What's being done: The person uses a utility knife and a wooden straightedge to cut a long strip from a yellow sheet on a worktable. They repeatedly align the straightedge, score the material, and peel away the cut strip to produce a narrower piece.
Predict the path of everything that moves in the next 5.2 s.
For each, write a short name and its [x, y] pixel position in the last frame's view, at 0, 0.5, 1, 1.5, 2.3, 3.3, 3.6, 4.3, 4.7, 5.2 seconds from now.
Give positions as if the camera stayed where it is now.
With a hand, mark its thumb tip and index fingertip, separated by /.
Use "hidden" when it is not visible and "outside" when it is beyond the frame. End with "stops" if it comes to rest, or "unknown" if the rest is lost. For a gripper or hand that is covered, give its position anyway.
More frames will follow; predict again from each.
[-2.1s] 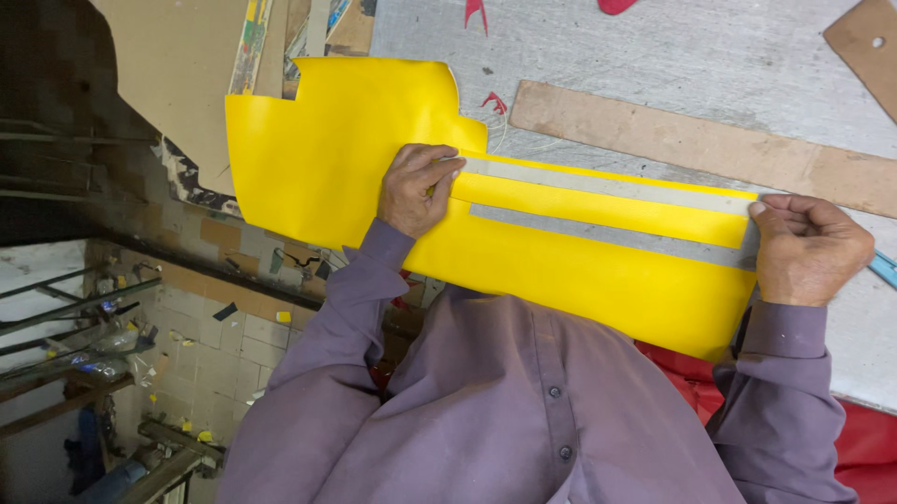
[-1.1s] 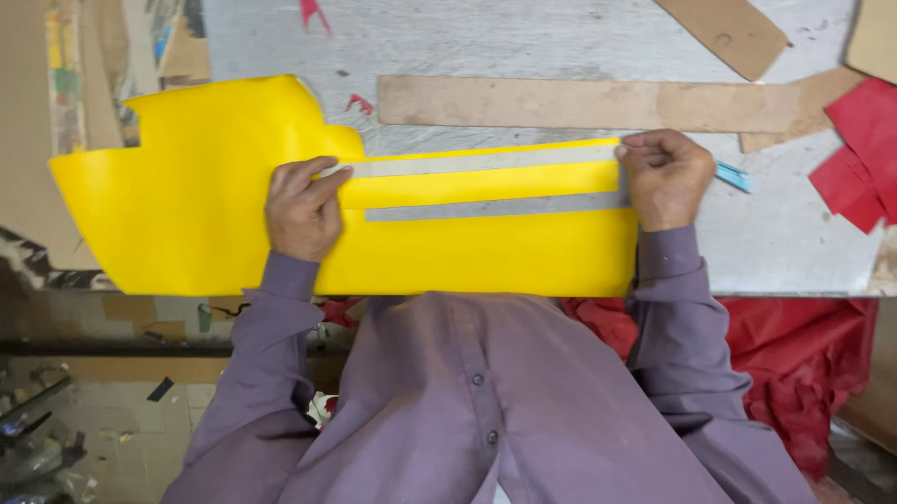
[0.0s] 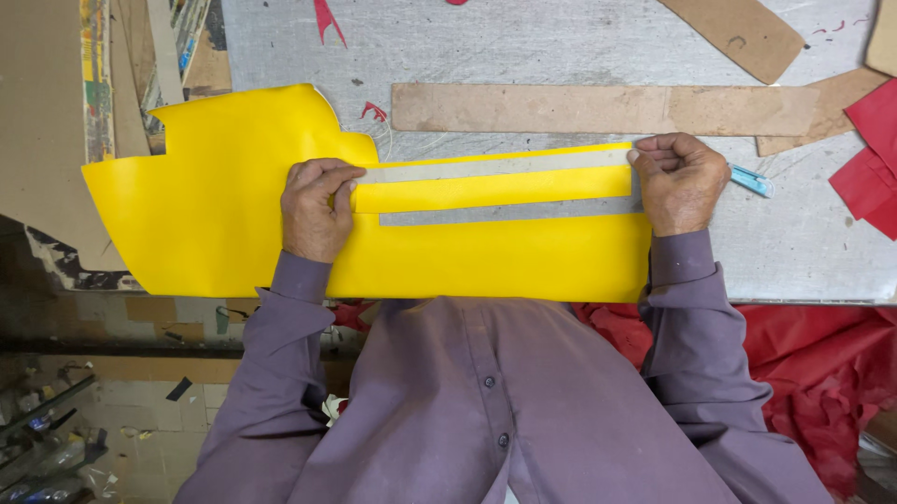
narrow grey straightedge strip: [496, 165] [489, 186] [490, 190] [487, 191] [426, 138] [432, 111] stops
long yellow strip with white backing: [493, 185] [493, 185] [493, 185] [493, 185] [504, 180] [510, 170] [510, 165] [498, 165] stops
left hand: [346, 186]/[357, 174] [341, 198]/[343, 187] [344, 202]/[343, 195] [345, 203]/[345, 196] [292, 179]/[280, 168] [405, 191]/[403, 182] [403, 175]/[400, 166] [559, 264]/[559, 177] stops
right hand: [637, 154]/[643, 148] [642, 170]/[644, 163] [655, 180]/[642, 168] [636, 177]/[639, 169] [623, 182]/[633, 167] [629, 162]/[632, 156] [626, 152]/[630, 145] [625, 151]/[628, 145] [629, 153]/[631, 144] [572, 199]/[587, 159]

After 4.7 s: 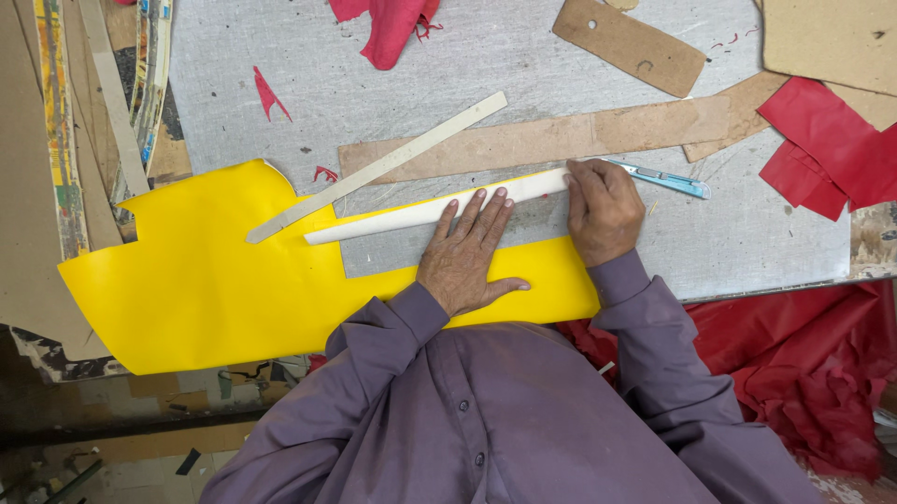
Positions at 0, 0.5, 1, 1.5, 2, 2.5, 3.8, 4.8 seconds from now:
long yellow strip with white backing: [437, 210] [438, 210] [453, 202] [453, 200] [454, 201] [450, 201] [443, 203] [441, 203]
left hand: [527, 289]/[508, 202] [528, 287]/[508, 203] [484, 296]/[445, 211] [443, 303]/[402, 219] [432, 314]/[398, 222] [464, 312]/[402, 220] [500, 307]/[462, 205] [505, 300]/[466, 205]
right hand: [571, 177]/[570, 168] [527, 226]/[533, 188] [528, 216]/[534, 189] [530, 216]/[539, 191] [532, 217]/[535, 186] [529, 220]/[534, 186] [483, 174]/[527, 77] [491, 269]/[510, 186]

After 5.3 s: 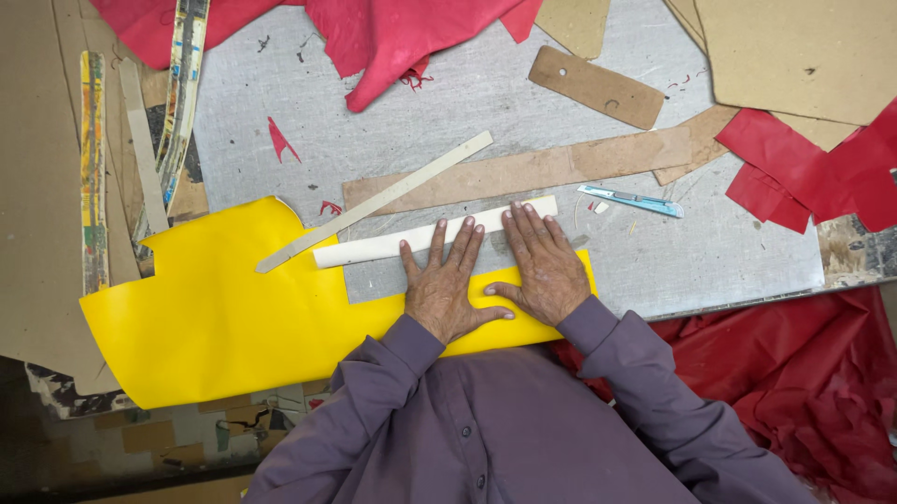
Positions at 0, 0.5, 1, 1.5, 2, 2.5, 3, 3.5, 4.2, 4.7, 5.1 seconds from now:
left hand: [514, 321]/[478, 228] [513, 327]/[478, 226] [504, 325]/[477, 228] [470, 324]/[415, 235] [369, 277]/[355, 240] [340, 257]/[332, 242] [491, 315]/[448, 228] [424, 325]/[378, 247] [340, 259]/[328, 246] [339, 266]/[321, 252] [340, 282]/[347, 253]
right hand: [488, 293]/[510, 214] [504, 288]/[542, 204] [468, 309]/[490, 218] [470, 309]/[491, 215] [469, 311]/[488, 215] [470, 310]/[487, 213] [470, 306]/[490, 216] [467, 307]/[486, 214] [468, 304]/[492, 217] stops

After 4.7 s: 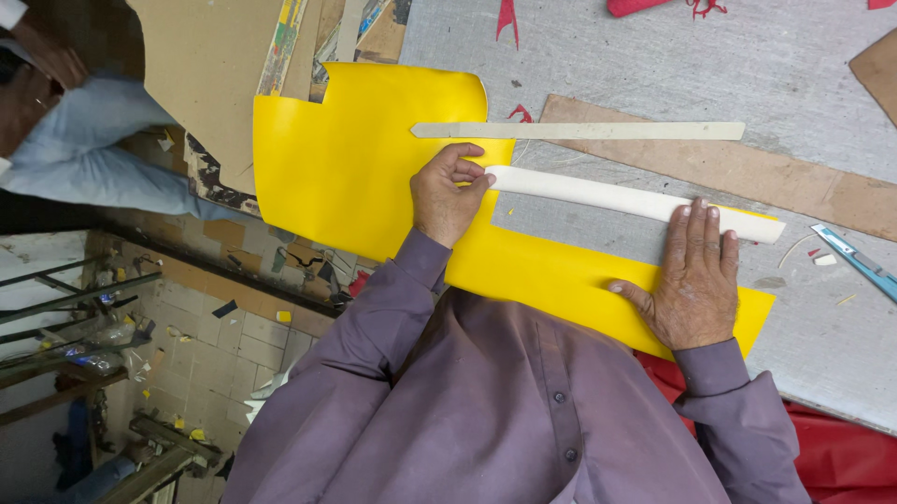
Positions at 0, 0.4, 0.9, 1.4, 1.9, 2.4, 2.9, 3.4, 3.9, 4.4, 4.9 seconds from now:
long yellow strip with white backing: [631, 200] [634, 200] [630, 200] [623, 200] [613, 213] [612, 215] [620, 219] [639, 222] [645, 227] stops
left hand: [490, 177]/[481, 154] [490, 196]/[516, 171] [518, 241]/[543, 188] [531, 252]/[541, 183] [520, 213]/[501, 160] [486, 197]/[486, 155] [493, 197]/[488, 157] [504, 189]/[495, 153] [519, 200]/[516, 189] stops
right hand: [608, 286]/[688, 210] [607, 284]/[687, 210] [607, 285]/[687, 209] [608, 285]/[693, 206] [732, 261]/[806, 235] [753, 260]/[796, 249] [767, 263]/[804, 266] [786, 277]/[827, 286] [788, 280]/[814, 282] outside outside

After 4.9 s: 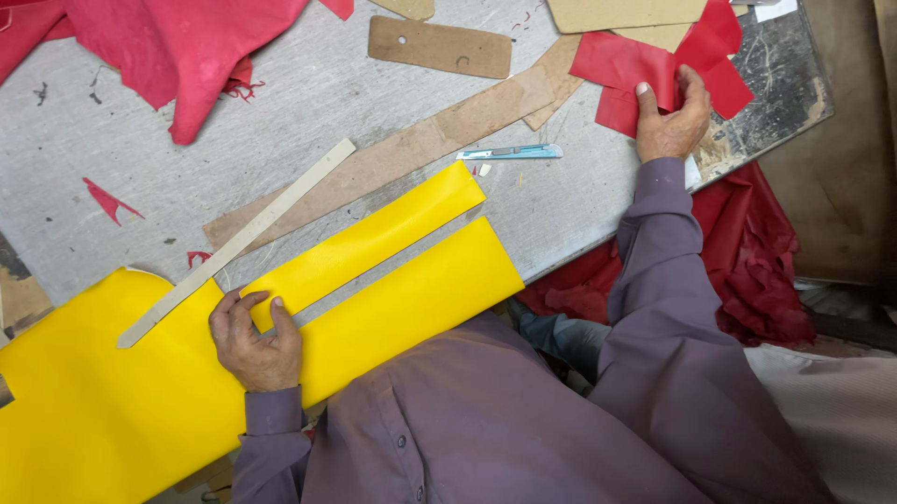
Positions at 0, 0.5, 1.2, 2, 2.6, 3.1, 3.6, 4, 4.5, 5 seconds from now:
narrow grey straightedge strip: [238, 244] [238, 244] [238, 244] [238, 244] [238, 244] [238, 244] [254, 223] [304, 231] [365, 232] [355, 242]
red leather cut pieces: [664, 73] [673, 77] [633, 92] stops
large tan cardboard pattern: [625, 14] [625, 14] outside outside outside [562, 17] stops
left hand: [275, 304]/[263, 297] [275, 303]/[261, 296] [261, 302]/[262, 293] [261, 304]/[262, 291] [260, 303]/[258, 293] [220, 304]/[204, 290] [197, 294]/[181, 274] [232, 308]/[210, 291] [309, 289]/[298, 268] [308, 285]/[299, 268]
right hand: [638, 77]/[684, 53] [687, 94]/[705, 88] [619, 41]/[691, 4] [670, 12]/outside [669, 8]/outside [623, 24]/outside [474, 134]/[466, 114] [488, 134]/[483, 119] [496, 148]/[493, 132] [470, 181]/[454, 172]

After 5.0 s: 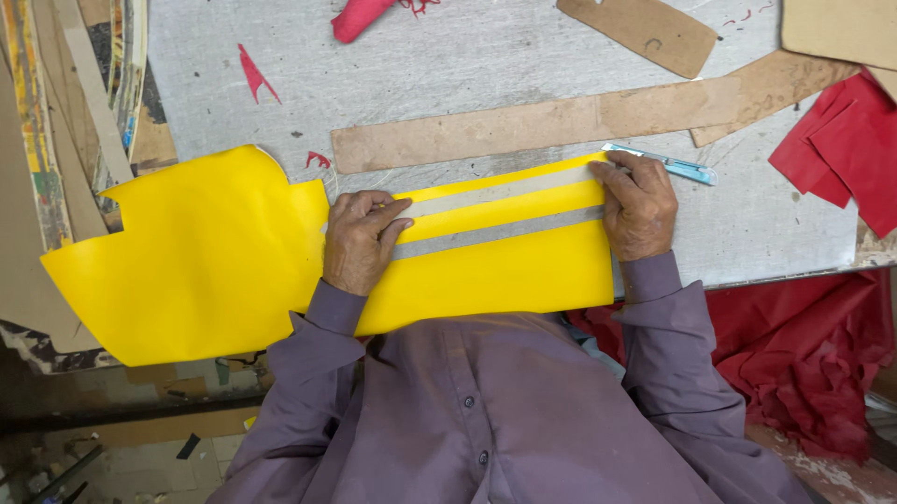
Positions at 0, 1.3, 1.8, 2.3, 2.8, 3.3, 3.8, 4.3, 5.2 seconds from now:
left hand: [407, 223]/[405, 204] [349, 226]/[352, 212] [349, 223]/[352, 210] [347, 228]/[349, 214] [335, 230]/[333, 203] [343, 242]/[351, 218] [350, 258]/[371, 217] [357, 262]/[384, 214] [357, 263]/[382, 214]
right hand: [608, 178]/[597, 163] [621, 172]/[622, 156] [622, 170]/[618, 153] [625, 170]/[611, 159] [613, 189]/[610, 168] [612, 187]/[608, 171] [608, 181]/[606, 167] [634, 177]/[627, 151] [643, 183]/[617, 157]

